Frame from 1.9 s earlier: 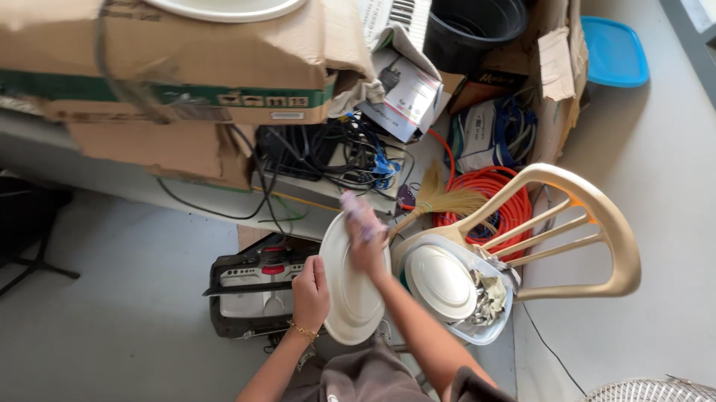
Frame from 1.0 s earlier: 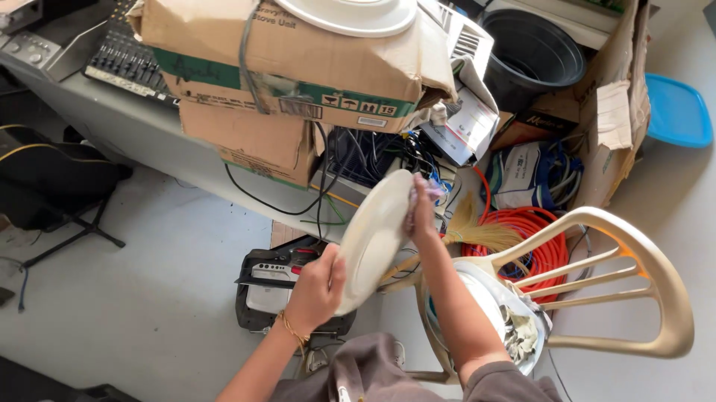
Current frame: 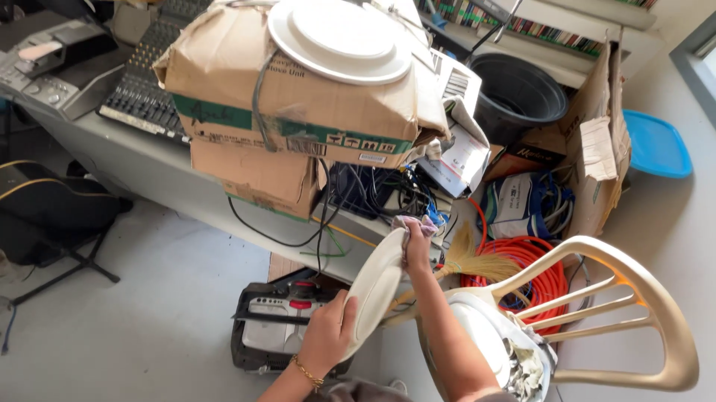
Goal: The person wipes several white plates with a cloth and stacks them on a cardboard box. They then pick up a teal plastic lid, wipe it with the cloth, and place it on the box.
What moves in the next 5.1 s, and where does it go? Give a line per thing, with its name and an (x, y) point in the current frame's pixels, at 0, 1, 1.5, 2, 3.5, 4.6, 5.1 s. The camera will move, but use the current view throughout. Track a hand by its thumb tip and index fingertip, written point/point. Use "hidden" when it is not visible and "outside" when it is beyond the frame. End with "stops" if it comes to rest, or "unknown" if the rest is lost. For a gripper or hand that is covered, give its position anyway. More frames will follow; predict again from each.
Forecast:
white plate: (375, 290) (382, 289) (376, 295) (339, 278) (256, 237) (294, 271) (267, 273)
purple checked cloth: (416, 228) (429, 228) (414, 237) (394, 221) (274, 178) (355, 232) (324, 237)
left hand: (353, 300)/(350, 304) (349, 299)/(354, 290) (345, 281)/(350, 276) (308, 293)/(307, 282) (234, 271)/(247, 277) (240, 278)/(256, 280) (225, 306)/(230, 296)
right hand: (407, 220)/(407, 219) (419, 215)/(427, 215) (401, 234)/(401, 221) (378, 206)/(384, 209) (261, 183)/(262, 193) (341, 235)/(341, 229) (309, 226)/(315, 222)

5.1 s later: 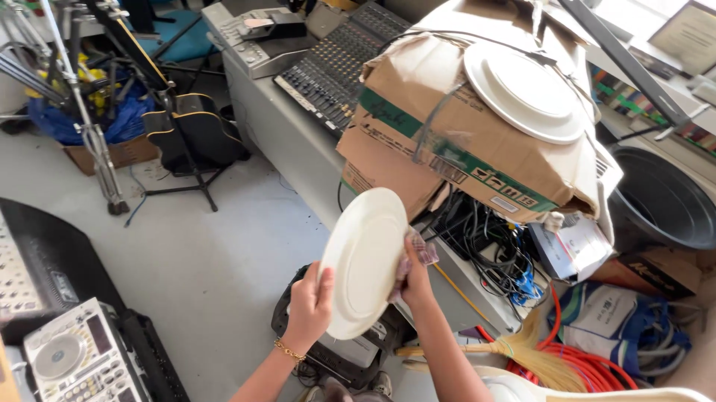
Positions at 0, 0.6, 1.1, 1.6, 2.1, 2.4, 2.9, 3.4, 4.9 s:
white plate: (364, 262) (385, 243) (421, 324) (508, 185) (562, 81) (535, 78) (552, 77) stops
purple checked cloth: (416, 255) (375, 313) (432, 261) (570, 252) (601, 117) (569, 95) (580, 106) (550, 278) outside
left hand: (331, 273)/(335, 266) (338, 250)/(347, 268) (398, 276)/(393, 294) (436, 169)/(424, 145) (481, 58)/(480, 38) (454, 62)/(451, 51) (460, 66)/(456, 44) (469, 268)/(470, 269) (496, 400)/(484, 400)
right hand: (412, 239)/(411, 238) (368, 312)/(389, 279) (425, 263)/(431, 254) (557, 239)/(563, 229) (592, 110)/(601, 121) (554, 104)/(562, 99) (574, 106)/(576, 106) (554, 297)/(543, 287) outside

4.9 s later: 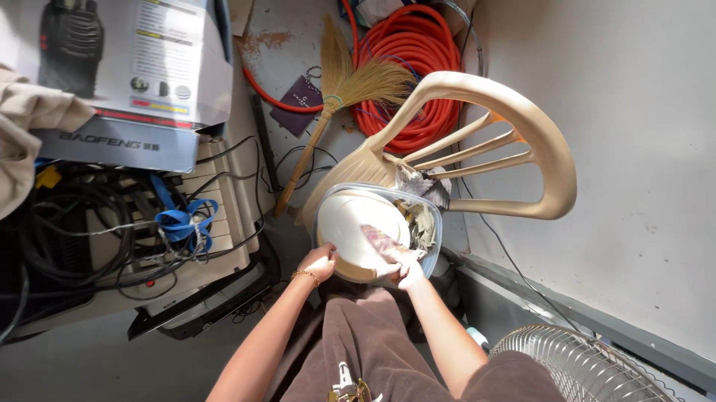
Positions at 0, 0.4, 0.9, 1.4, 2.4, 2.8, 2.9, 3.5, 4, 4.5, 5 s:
white plate: (361, 230) (321, 257) outside outside outside outside outside outside outside outside outside
purple checked cloth: (386, 246) (362, 282) outside outside outside outside outside outside outside outside outside
left hand: (338, 255)/(335, 253) (278, 263)/(270, 269) outside outside outside outside outside outside outside outside outside
right hand: (394, 251)/(393, 252) (365, 276)/(368, 274) outside outside outside outside outside outside outside outside outside

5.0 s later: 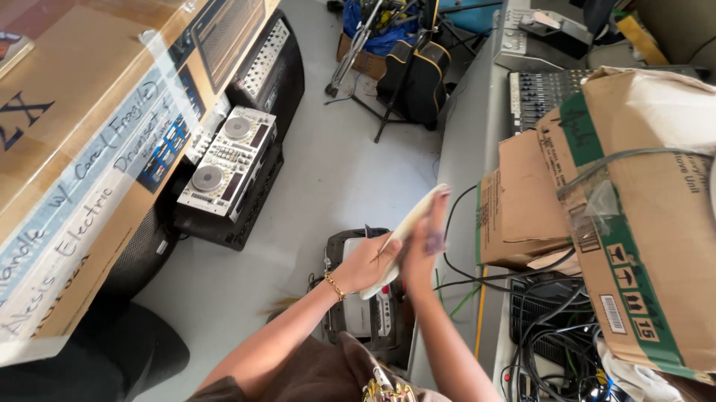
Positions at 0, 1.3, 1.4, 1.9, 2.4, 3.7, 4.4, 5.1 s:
white plate: (403, 241) (407, 270) (406, 262) (370, 246) (268, 220) (400, 231) (390, 203) (410, 215)
purple checked cloth: (434, 229) (432, 216) (460, 216) (400, 186) (237, 195) (466, 279) (442, 177) (441, 281)
left hand: (397, 242)/(406, 250) (398, 262)/(401, 255) (401, 266)/(401, 264) (350, 223)/(362, 236) (235, 226)/(260, 232) (339, 195)/(354, 184) (364, 189)/(384, 176) (376, 187)/(403, 169)
right hand: (428, 213)/(446, 190) (420, 214)/(421, 195) (445, 200)/(441, 205) (383, 183)/(385, 169) (229, 209)/(215, 171) (452, 264)/(449, 256) (412, 179)/(430, 171) (458, 267)/(443, 256)

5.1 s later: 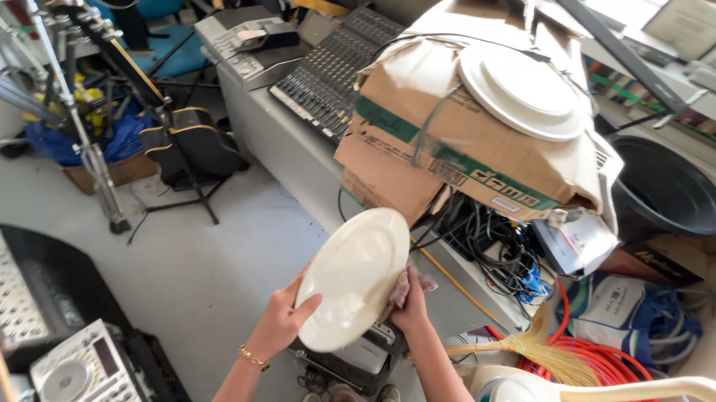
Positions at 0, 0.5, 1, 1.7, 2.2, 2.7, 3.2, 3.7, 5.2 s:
white plate: (352, 279) (469, 221) (575, 93) stops
white plate: hidden hidden hidden hidden outside outside outside outside (533, 394)
purple checked cloth: (409, 286) (533, 181) (601, 104) (570, 100) (547, 377) outside outside outside outside
left hand: (318, 299)/(317, 261) (353, 180)/(360, 147) (471, 82)/(463, 96) (456, 91)/(439, 61) (539, 398)/(556, 384) outside outside outside (501, 366)/(472, 363)
right hand: (408, 266)/(389, 268) (497, 180)/(505, 165) (590, 99)/(596, 101) (574, 118)/(582, 110) (534, 392)/(527, 385) outside outside outside outside

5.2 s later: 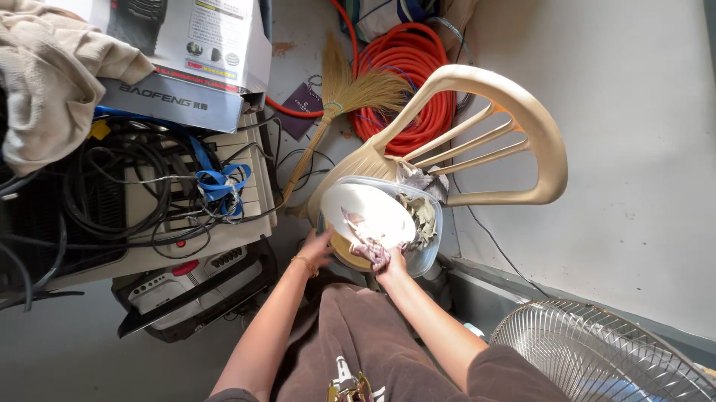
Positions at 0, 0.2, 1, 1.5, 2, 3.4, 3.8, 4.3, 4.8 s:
white plate: (367, 218) (348, 209) outside outside outside outside outside outside outside
purple checked cloth: (369, 246) (368, 279) outside outside outside outside outside outside outside
left hand: (331, 222)/(314, 229) (332, 219)/(328, 215) (233, 385)/(204, 348) outside outside outside outside outside outside
right hand: (388, 246)/(385, 247) (359, 260)/(372, 279) outside outside outside outside outside outside outside

